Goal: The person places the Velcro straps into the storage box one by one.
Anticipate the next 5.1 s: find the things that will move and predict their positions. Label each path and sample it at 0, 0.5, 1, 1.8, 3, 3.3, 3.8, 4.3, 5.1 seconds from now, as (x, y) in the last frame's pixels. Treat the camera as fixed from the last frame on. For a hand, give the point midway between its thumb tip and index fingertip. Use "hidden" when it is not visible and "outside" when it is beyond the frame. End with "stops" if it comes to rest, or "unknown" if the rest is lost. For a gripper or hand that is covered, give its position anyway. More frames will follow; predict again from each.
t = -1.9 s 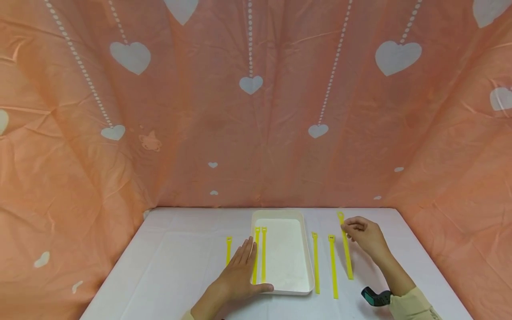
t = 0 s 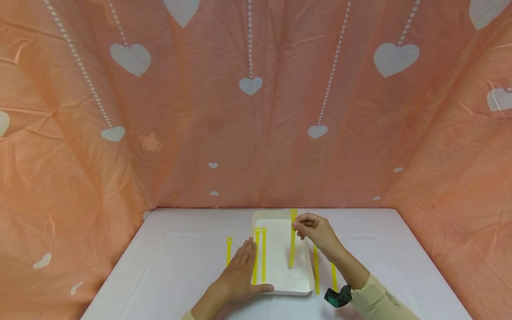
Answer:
yellow Velcro strap: (293, 240) (285, 246) (279, 252) (273, 255) (272, 257) stops
right hand: (290, 225) (283, 230) (276, 233) (271, 237) (270, 243) (270, 245) (270, 246) (271, 247) (275, 245)

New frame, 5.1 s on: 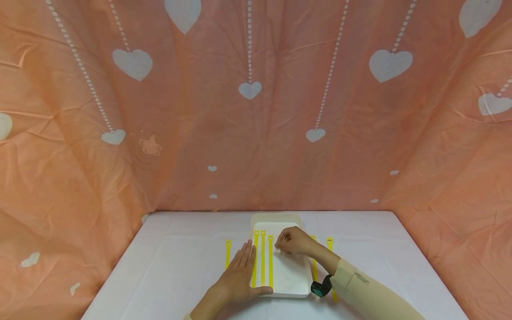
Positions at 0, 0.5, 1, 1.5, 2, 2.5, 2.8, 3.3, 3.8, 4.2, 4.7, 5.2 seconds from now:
yellow Velcro strap: (330, 247) (330, 247) (330, 247) (330, 247) (330, 247) (330, 247) (330, 247) (342, 271) stops
right hand: (274, 247) (284, 243) (298, 240) (312, 239) (323, 244) (330, 249) (331, 249) (329, 251) (328, 252) (329, 253) (330, 252) (331, 249)

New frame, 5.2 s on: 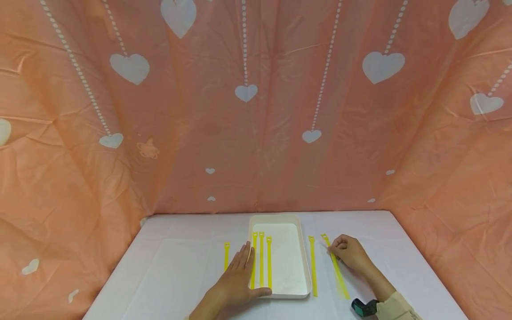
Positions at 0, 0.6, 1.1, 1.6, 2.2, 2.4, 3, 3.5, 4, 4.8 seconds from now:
yellow Velcro strap: (337, 267) (335, 265) (332, 259) (328, 253) (320, 249) (315, 246) (304, 245) (293, 252) (285, 257) (279, 260)
right hand: (329, 250) (326, 246) (323, 240) (320, 233) (313, 228) (310, 226) (301, 224) (288, 232) (280, 237) (276, 244)

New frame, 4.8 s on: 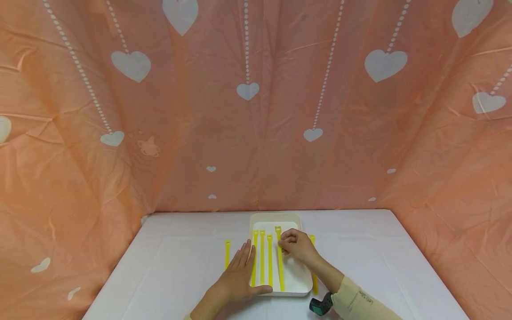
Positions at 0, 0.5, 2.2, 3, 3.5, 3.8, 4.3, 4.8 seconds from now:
right hand: (277, 243) (275, 240) (275, 246) (275, 244) (277, 240) (282, 237) (298, 235) (313, 238)

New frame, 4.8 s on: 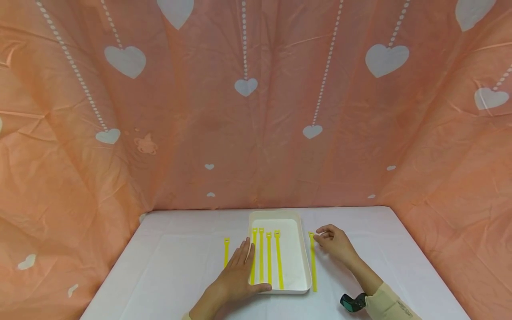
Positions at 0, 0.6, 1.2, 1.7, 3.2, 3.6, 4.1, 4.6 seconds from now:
yellow Velcro strap: (313, 261) (313, 261) (313, 261) (319, 267) (331, 267) (333, 266) (336, 263) (333, 257)

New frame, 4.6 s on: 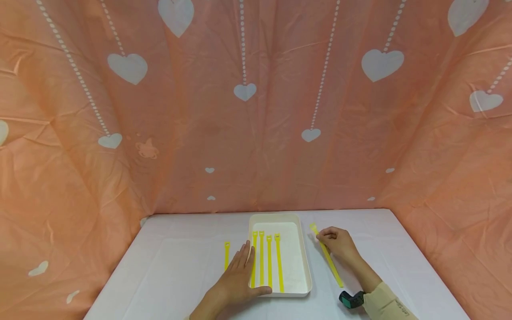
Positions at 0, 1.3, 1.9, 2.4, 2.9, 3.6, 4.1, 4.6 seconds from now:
yellow Velcro strap: (327, 255) (315, 242) (308, 239) (302, 241) (293, 252) (290, 257) stops
right hand: (315, 237) (310, 224) (304, 223) (298, 224) (289, 234) (287, 238) stops

